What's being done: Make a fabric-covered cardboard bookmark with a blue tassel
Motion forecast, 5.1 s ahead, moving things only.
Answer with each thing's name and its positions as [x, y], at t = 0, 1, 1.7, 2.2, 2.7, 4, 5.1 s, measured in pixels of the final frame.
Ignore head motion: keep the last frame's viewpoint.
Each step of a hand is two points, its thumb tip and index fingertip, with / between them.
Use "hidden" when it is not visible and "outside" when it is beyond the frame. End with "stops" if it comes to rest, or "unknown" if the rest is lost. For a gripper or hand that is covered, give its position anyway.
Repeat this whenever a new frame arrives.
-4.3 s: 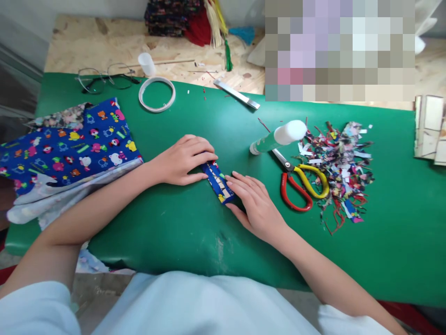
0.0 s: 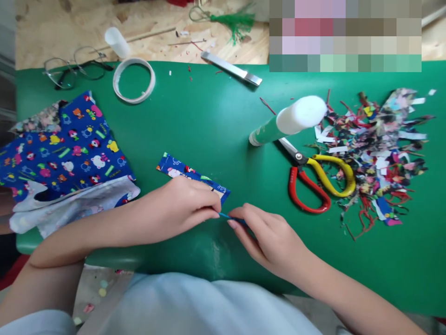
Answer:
blue patterned fabric bookmark: [193, 176] [214, 192] [211, 192] [208, 196] [211, 198] stops
blue tassel: [233, 219] [244, 208] [241, 207] [245, 202] [242, 204] stops
white tape roll: [134, 80] [134, 80] [134, 80] [134, 80] [136, 81] [209, 143] [216, 165]
red and yellow scissors: [312, 173] [312, 173] [312, 173] [312, 173] [312, 173] [331, 193] [267, 198]
left hand: [219, 209]/[216, 218] [213, 187]/[204, 190] [203, 193]/[204, 183] [203, 199]/[201, 187] [152, 113]/[143, 104] [203, 160]/[209, 147] [202, 191]/[232, 175]
right hand: [232, 222]/[229, 221] [240, 204]/[229, 201] [234, 204]/[228, 201] [235, 200]/[227, 197] [242, 198]/[234, 191] [281, 192]/[348, 165] [249, 200]/[258, 179]

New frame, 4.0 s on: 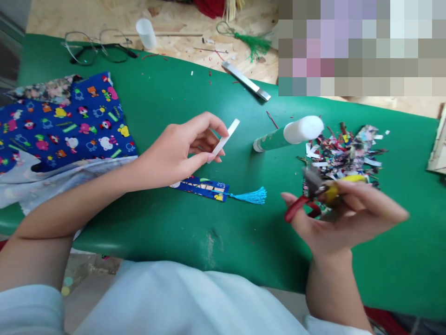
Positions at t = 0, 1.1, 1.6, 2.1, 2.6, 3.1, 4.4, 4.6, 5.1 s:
blue tassel: [252, 196] [252, 196] [252, 196] [252, 196] [252, 196] [252, 196] [252, 196] [252, 196] [239, 196]
white tape roll: [222, 141] [230, 160] [229, 158] [229, 156] [228, 162] [202, 124] [192, 114] stops
red and yellow scissors: [321, 194] [266, 196] [269, 195] [262, 196] [263, 197] [278, 184] [278, 173] stops
green and white glue stick: [287, 135] [287, 135] [287, 135] [287, 135] [287, 135] [287, 135] [331, 135] [332, 134] [335, 134]
small white tape piece: hidden hidden hidden hidden [235, 184] [210, 146] [219, 189] stops
left hand: [221, 154]/[227, 143] [216, 181]/[246, 169] [224, 179]/[235, 175] [223, 179]/[241, 170] [223, 179]/[231, 179] [206, 145]/[215, 147] [212, 184]/[212, 188] [212, 185]/[214, 188] [212, 186]/[214, 192]
right hand: [278, 192]/[337, 171] [248, 198]/[262, 178] [249, 197]/[270, 174] [252, 197]/[255, 180] [252, 197]/[256, 185] [275, 184]/[274, 170] [281, 158]/[292, 134] [286, 164]/[293, 148] [231, 196]/[233, 191]

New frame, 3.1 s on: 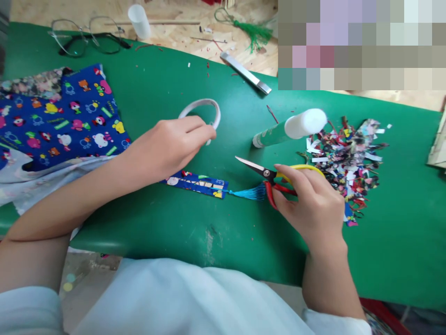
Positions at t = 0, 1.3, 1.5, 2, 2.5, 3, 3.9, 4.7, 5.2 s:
blue tassel: [251, 194] [251, 194] [251, 194] [237, 193] [222, 214] stops
white tape roll: [200, 119] [187, 108] stops
red and yellow scissors: [277, 180] [277, 169] stops
green and white glue stick: [288, 129] [333, 129] [335, 128] [329, 130] stops
small white tape piece: [208, 141] [218, 186] [218, 185] [219, 187] [222, 188] stops
left hand: [204, 141]/[213, 142] [211, 181]/[211, 185] [211, 181]/[212, 185] [211, 183]/[213, 189] [217, 187]/[216, 191] [225, 194]/[224, 191] [225, 182]/[219, 187] stops
right hand: [275, 180]/[274, 166] [281, 154]/[293, 128] [286, 160]/[293, 143] [230, 192]/[232, 187] [228, 210]/[230, 209] [230, 190]/[230, 193] [229, 195]/[229, 195] stops

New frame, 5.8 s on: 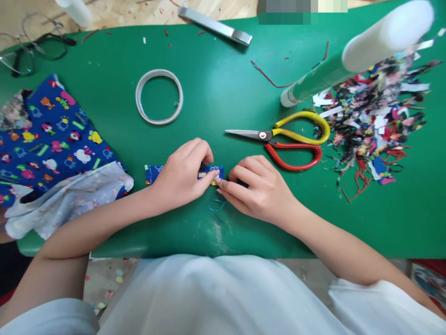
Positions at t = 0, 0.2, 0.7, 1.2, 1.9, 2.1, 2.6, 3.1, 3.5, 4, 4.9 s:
blue patterned fabric bookmark: [157, 174] [157, 174] [157, 174] [157, 174] [188, 237] [189, 237] [198, 250] [196, 265] [194, 268] [196, 267] [199, 252]
left hand: [213, 167]/[208, 167] [214, 167]/[209, 167] [217, 165]/[211, 162] [209, 159]/[201, 164] [217, 231]/[201, 208] [211, 211]/[198, 204] [207, 243]/[218, 214] [224, 266]/[222, 229] [209, 236]/[220, 245] [213, 224]/[224, 254] [210, 216]/[218, 245]
right hand: [219, 187]/[220, 183] [219, 186]/[223, 185] [217, 187]/[221, 184] [215, 181]/[219, 163] [201, 206]/[213, 198] [196, 211]/[210, 204] [207, 248]/[221, 217] [203, 249]/[233, 233] [210, 276]/[236, 246] [214, 269]/[233, 246] [217, 240]/[216, 224]

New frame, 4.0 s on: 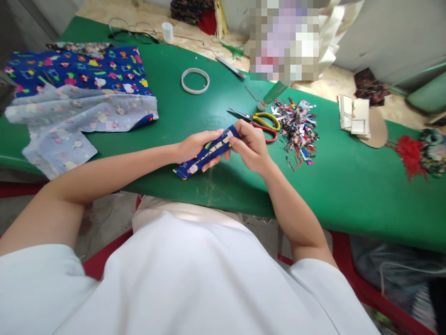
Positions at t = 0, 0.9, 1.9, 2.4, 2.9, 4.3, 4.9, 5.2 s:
left hand: [227, 124]/[226, 158] [226, 119]/[224, 148] stops
right hand: [227, 138]/[235, 144] [229, 131]/[227, 130] [227, 131]/[228, 133] [230, 130]/[231, 137] [230, 133]/[237, 128] [223, 140]/[234, 128] stops

